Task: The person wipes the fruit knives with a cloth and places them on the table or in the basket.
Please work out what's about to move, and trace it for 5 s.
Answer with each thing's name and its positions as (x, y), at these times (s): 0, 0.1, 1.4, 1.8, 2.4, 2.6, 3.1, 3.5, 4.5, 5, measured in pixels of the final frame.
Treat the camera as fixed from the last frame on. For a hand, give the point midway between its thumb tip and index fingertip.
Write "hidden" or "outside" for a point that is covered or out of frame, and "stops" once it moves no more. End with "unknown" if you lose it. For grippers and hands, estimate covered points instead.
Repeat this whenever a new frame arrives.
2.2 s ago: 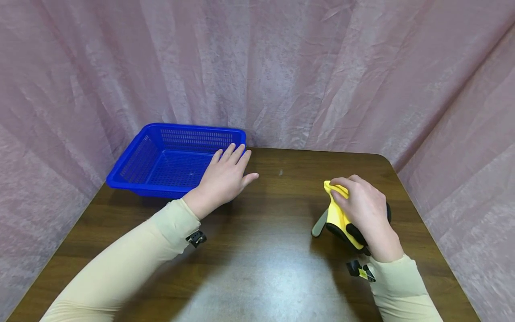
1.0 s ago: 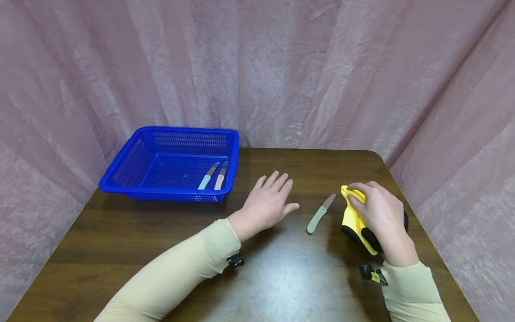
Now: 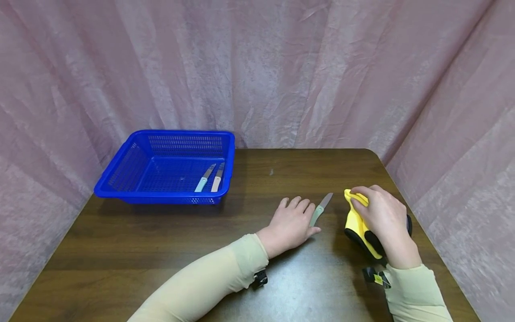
green-handled fruit knife: (319, 210) (319, 210) (320, 209) (319, 212) (311, 209) (306, 205) (289, 191) (278, 187) (255, 184) (252, 181)
yellow cloth with black trim: (364, 227) (364, 227) (364, 229) (363, 229) (360, 228) (357, 227) (343, 220) (334, 216) (308, 209) (296, 206)
left hand: (313, 217) (313, 220) (309, 219) (302, 214) (293, 212) (288, 208) (272, 198) (264, 194) (241, 193) (237, 191)
right hand: (348, 196) (349, 197) (349, 198) (348, 199) (345, 198) (343, 197) (329, 192) (318, 187) (291, 181) (278, 180)

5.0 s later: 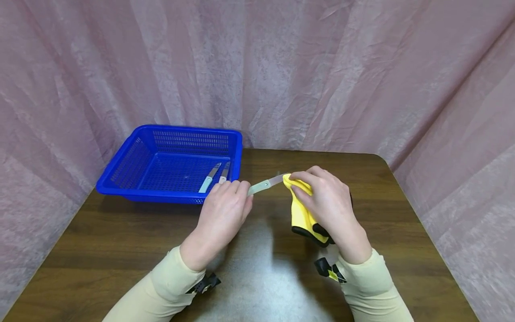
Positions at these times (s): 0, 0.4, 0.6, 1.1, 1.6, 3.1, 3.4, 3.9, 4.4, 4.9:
yellow cloth with black trim: (307, 213) (300, 213) (297, 212) (294, 212) (295, 213) (307, 207) (309, 206) (313, 204) (307, 207) (297, 214)
right hand: (289, 184) (281, 184) (279, 183) (275, 183) (277, 184) (292, 177) (294, 176) (300, 174) (292, 178) (278, 185)

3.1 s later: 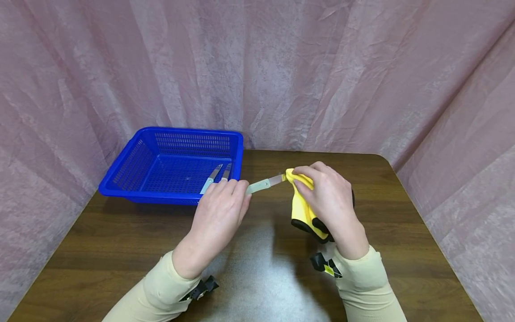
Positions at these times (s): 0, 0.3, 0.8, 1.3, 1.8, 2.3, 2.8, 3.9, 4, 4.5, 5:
yellow cloth with black trim: (307, 207) (309, 206) (314, 205) (307, 208) (298, 215) (297, 216) (299, 214) (312, 207) (313, 207) (316, 206) (317, 205)
right hand: (292, 178) (295, 177) (300, 175) (293, 179) (279, 186) (278, 187) (281, 185) (297, 177) (298, 177) (302, 176) (304, 174)

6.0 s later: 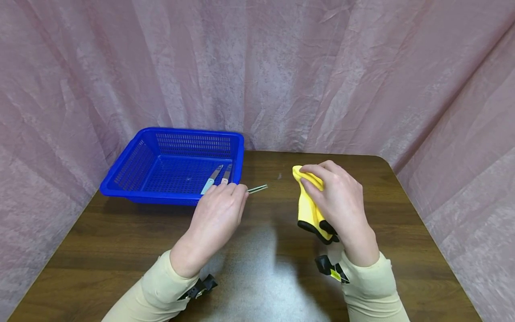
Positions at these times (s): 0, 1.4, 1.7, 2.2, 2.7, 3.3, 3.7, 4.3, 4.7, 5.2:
yellow cloth with black trim: (313, 207) (301, 214) (296, 218) (293, 220) (298, 216) (307, 210) (308, 209) (311, 208) (313, 207) (309, 209)
right hand: (300, 176) (283, 184) (277, 188) (275, 190) (279, 186) (291, 180) (293, 179) (296, 178) (299, 177) (294, 179)

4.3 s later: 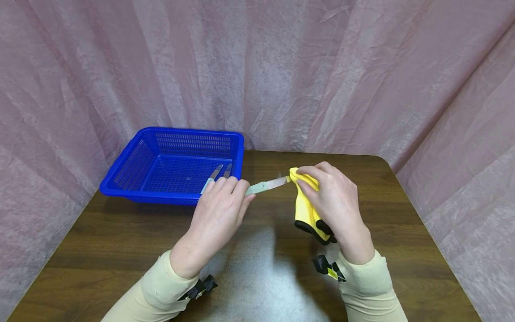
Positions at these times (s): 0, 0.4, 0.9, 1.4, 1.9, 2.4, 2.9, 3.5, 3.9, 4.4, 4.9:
yellow cloth with black trim: (311, 207) (312, 206) (308, 208) (298, 216) (292, 219) (294, 218) (300, 215) (304, 211) (307, 209) (311, 207) (313, 206)
right hand: (296, 178) (299, 176) (294, 178) (279, 186) (273, 190) (276, 188) (281, 185) (288, 181) (291, 180) (296, 177) (300, 176)

